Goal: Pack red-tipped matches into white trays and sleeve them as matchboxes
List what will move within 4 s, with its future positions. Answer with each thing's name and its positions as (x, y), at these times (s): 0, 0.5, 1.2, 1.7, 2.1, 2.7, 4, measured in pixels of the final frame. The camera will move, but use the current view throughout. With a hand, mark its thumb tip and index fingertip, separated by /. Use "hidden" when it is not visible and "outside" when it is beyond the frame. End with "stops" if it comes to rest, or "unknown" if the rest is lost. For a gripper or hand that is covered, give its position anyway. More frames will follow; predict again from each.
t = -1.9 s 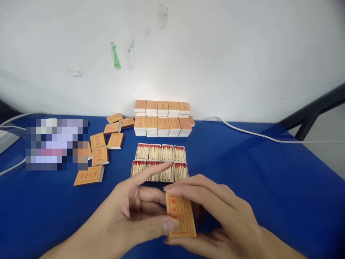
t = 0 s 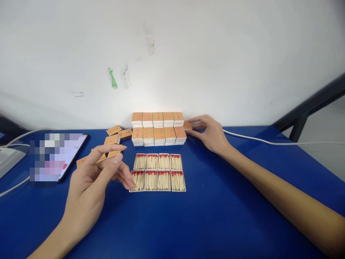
row of stacked orange matchboxes: (159, 136) (159, 136) (159, 136) (159, 137) (156, 138) (152, 138) (149, 138)
left hand: (121, 154)/(124, 148) (124, 155)/(126, 149) (117, 148)/(122, 147) (117, 127)/(134, 129) (117, 128)/(134, 131) (112, 126)/(128, 132) (108, 108)/(125, 121)
right hand: (185, 130)/(187, 124) (186, 131)/(181, 124) (187, 132)/(183, 121) (187, 146)/(178, 133) (183, 148)/(170, 135) (178, 148)/(165, 135) (193, 122)/(192, 121)

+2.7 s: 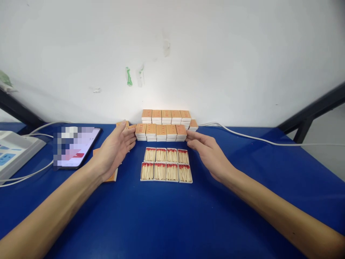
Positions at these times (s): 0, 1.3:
left hand: (128, 119)/(139, 127) (124, 102)/(136, 116)
right hand: (186, 142)/(175, 130) (200, 120)/(199, 119)

